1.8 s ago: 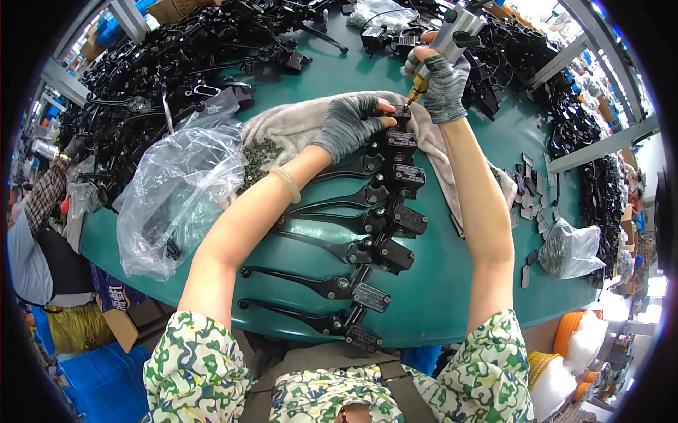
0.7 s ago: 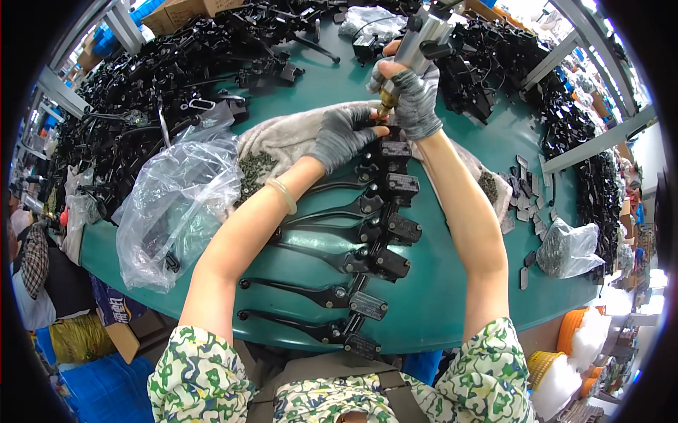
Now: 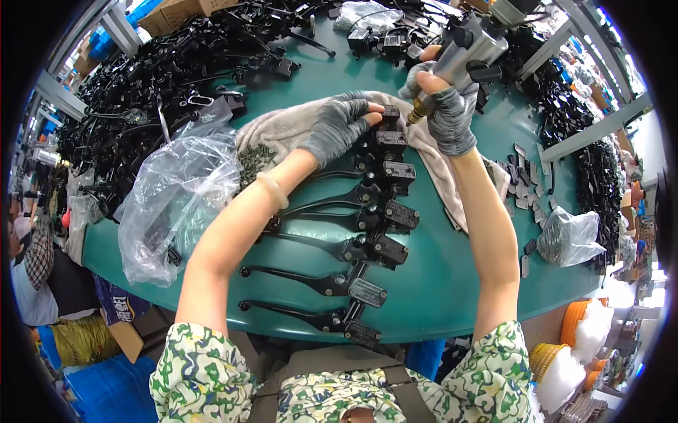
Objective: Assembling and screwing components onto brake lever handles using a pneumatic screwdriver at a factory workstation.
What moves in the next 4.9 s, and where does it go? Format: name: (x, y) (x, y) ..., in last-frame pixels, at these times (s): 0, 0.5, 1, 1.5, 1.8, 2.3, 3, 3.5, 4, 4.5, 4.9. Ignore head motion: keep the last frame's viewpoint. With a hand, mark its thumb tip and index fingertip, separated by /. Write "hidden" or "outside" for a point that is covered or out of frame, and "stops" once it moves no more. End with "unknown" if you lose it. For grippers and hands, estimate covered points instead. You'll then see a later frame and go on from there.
silver pneumatic screwdriver: (462, 61) (459, 70) (446, 64) (433, 70) (432, 72) (432, 66) (426, 66) (420, 67) (481, 106) (469, 102) (473, 98)
black brake lever assembly: (367, 164) (367, 164) (367, 164) (367, 164) (367, 164) (367, 164) (367, 164) (367, 164) (383, 181) (391, 186) (393, 189)
left hand: (380, 126)/(380, 113) (388, 154)/(389, 143) (387, 159)/(388, 147) (386, 154)/(383, 141) (390, 158)/(387, 143) (386, 156)/(385, 143) (389, 155)/(385, 140) (389, 156)/(388, 141) (395, 184)/(396, 167) stops
right hand: (419, 76)/(421, 54) (422, 90)/(423, 68) (414, 88)/(413, 72) (389, 96)/(391, 72) (390, 94)/(392, 71) (390, 94)/(391, 76) (389, 90)/(389, 70) (388, 92)/(387, 71) (435, 125)/(438, 99) (431, 123)/(430, 100) (435, 118)/(433, 99)

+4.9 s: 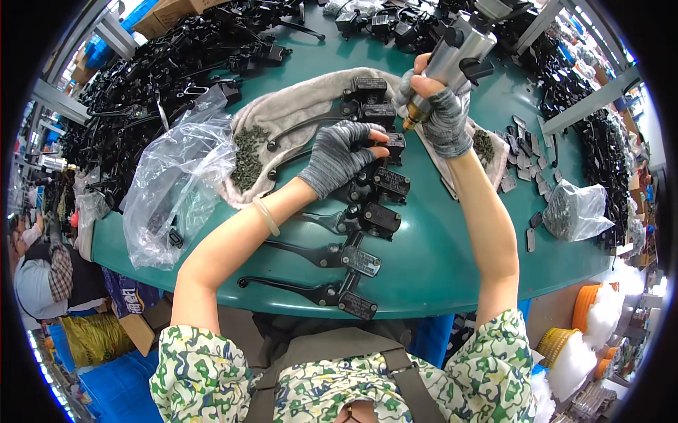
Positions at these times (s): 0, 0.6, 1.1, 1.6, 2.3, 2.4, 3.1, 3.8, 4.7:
silver pneumatic screwdriver: (453, 59) (456, 65) (459, 56) (459, 61) (459, 62) (456, 61) (446, 54) (438, 58) (439, 60)
black brake lever assembly: (373, 147) (374, 146) (374, 145) (373, 148) (375, 147) (374, 147) (375, 145) (374, 146) (384, 159)
right hand: (415, 81)/(415, 65) (419, 83)/(417, 66) (415, 74)/(423, 67) (418, 80)/(422, 68) (416, 78)/(423, 67) (416, 78)/(422, 66) (406, 81)/(408, 65) (409, 82)/(403, 66) (411, 100)/(397, 63)

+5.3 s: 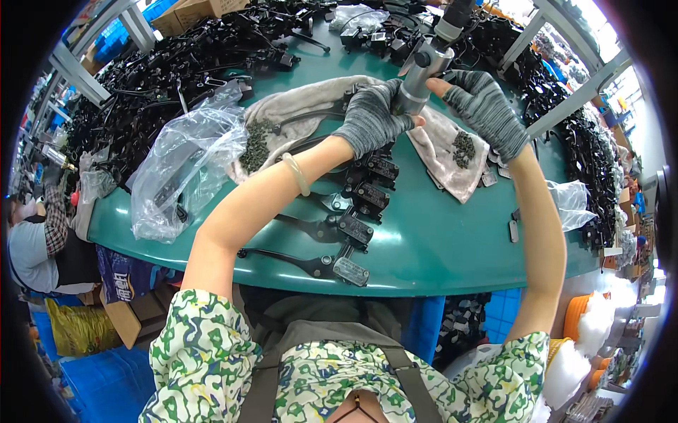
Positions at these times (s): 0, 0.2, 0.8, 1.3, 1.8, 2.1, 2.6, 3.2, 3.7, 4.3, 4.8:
silver pneumatic screwdriver: (422, 72) (420, 74) (434, 88) (423, 66) (418, 79) (416, 77) (414, 77) (423, 62) (421, 64) (432, 67) (413, 66)
left hand: (426, 127)/(402, 105) (424, 128)/(400, 104) (383, 153)/(384, 143) (382, 147)/(380, 135) (420, 130)/(402, 106) (420, 131)/(398, 103) (420, 131)/(396, 104) (375, 145)/(378, 133) (375, 147)/(379, 133) stops
right hand: (430, 86)/(434, 89) (430, 96)/(442, 70) (402, 92)/(400, 82) (397, 82)/(393, 69) (413, 98)/(418, 73) (426, 84)/(442, 83) (416, 97)/(425, 89) (398, 78)/(392, 67) (401, 80)/(394, 72) (401, 80)/(393, 65) (381, 81)/(378, 70)

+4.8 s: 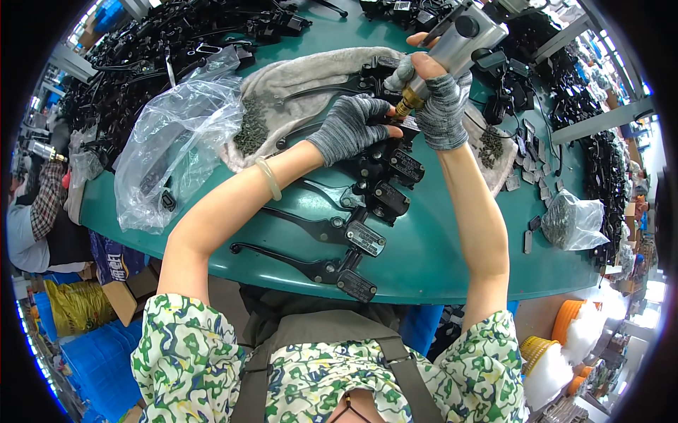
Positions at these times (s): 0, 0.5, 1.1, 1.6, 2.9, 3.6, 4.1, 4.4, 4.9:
silver pneumatic screwdriver: (459, 44) (445, 40) (444, 40) (428, 39) (438, 44) (466, 37) (515, 90) (514, 91) (511, 100)
left hand: (397, 135)/(395, 116) (396, 135)/(398, 116) (394, 134)/(395, 115) (398, 136)/(394, 116) (399, 139)/(390, 113) (400, 139)/(396, 110) (401, 135)/(403, 113) (408, 134)/(405, 110) (482, 145)/(486, 91)
right hand: (416, 57)/(412, 43) (412, 56)/(401, 39) (410, 58)/(398, 41) (401, 58)/(391, 42) (413, 60)/(400, 42) (428, 56)/(413, 31) (474, 96)/(474, 74) (475, 103)/(477, 76) (516, 116)/(524, 107)

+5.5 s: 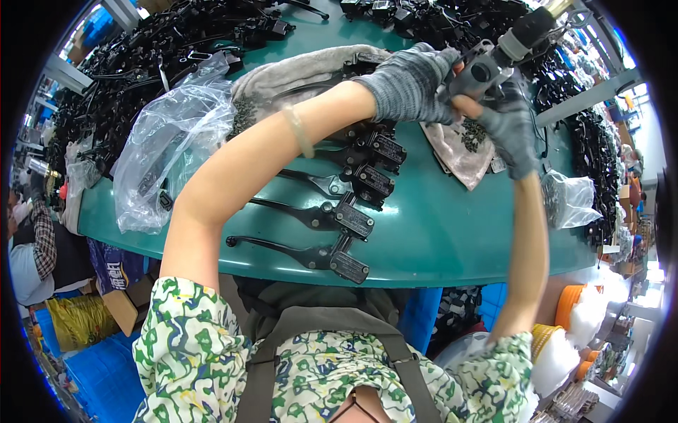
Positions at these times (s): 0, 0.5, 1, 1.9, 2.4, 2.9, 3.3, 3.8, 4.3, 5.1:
silver pneumatic screwdriver: (477, 76) (485, 52) (461, 45) (455, 40) (481, 47) (493, 80) (499, 99) stops
black brake lever assembly: hidden (372, 112) (372, 114) (370, 114) (366, 110) (366, 110) (366, 110) (360, 117) (358, 121) (345, 122)
black rectangular reservoir cover: hidden (393, 113) (395, 114) (395, 115) (392, 103) (370, 91) (364, 91) (345, 111) (334, 113) (323, 113)
left hand: (448, 112)/(455, 60) (381, 123)/(385, 109) (382, 125)/(388, 108) (384, 125)/(387, 109) (384, 108)/(385, 100) (358, 88)/(362, 90) (350, 90)/(355, 92) (336, 114)/(334, 108) (325, 122)/(325, 113) (314, 127)/(312, 114)
right hand: (469, 96)/(474, 67) (446, 59)/(444, 41) (425, 50)/(429, 40) (423, 46)/(427, 42) (453, 52)/(451, 40) (458, 89)/(470, 73) (428, 135)/(440, 111) (394, 142)/(390, 117) (397, 136)/(393, 109) (399, 140)/(389, 111)

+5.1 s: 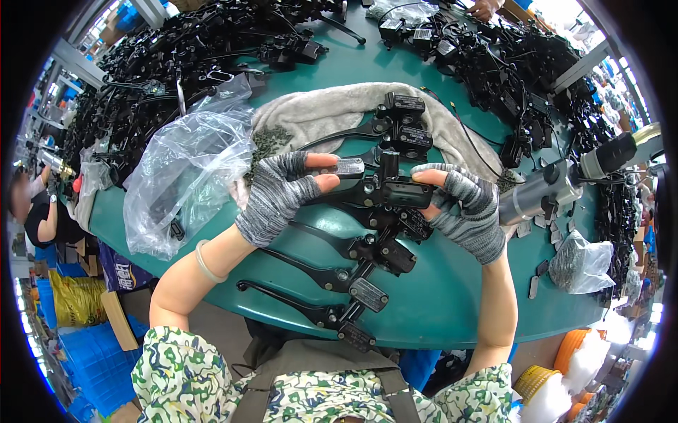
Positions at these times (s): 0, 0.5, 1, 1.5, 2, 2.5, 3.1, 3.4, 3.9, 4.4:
black brake lever assembly: (369, 190) (354, 204) (342, 216) (352, 215) (361, 211) (369, 213) (369, 245) (340, 274) (305, 283) (204, 347)
black rectangular reservoir cover: (345, 167) (330, 171) (316, 180) (308, 192) (297, 185) (283, 187) (240, 195) (240, 195) (260, 198) hidden
left hand: (334, 184)/(333, 165) (319, 191)/(318, 167) (306, 201)/(307, 176) (299, 215)/(299, 189) (278, 191)/(296, 178) (248, 192)/(284, 181) (218, 203)/(241, 195) (232, 206)/(234, 195) (252, 217)/(248, 205) (221, 288)/(201, 264)
right hand: (425, 207)/(419, 178) (420, 216)/(407, 187) (415, 222)/(404, 192) (414, 221)/(413, 187) (412, 202)/(408, 159) (420, 197)/(422, 157) (449, 216)/(444, 166) (440, 236)/(417, 190) (461, 251)/(470, 214) (311, 329)/(303, 350)

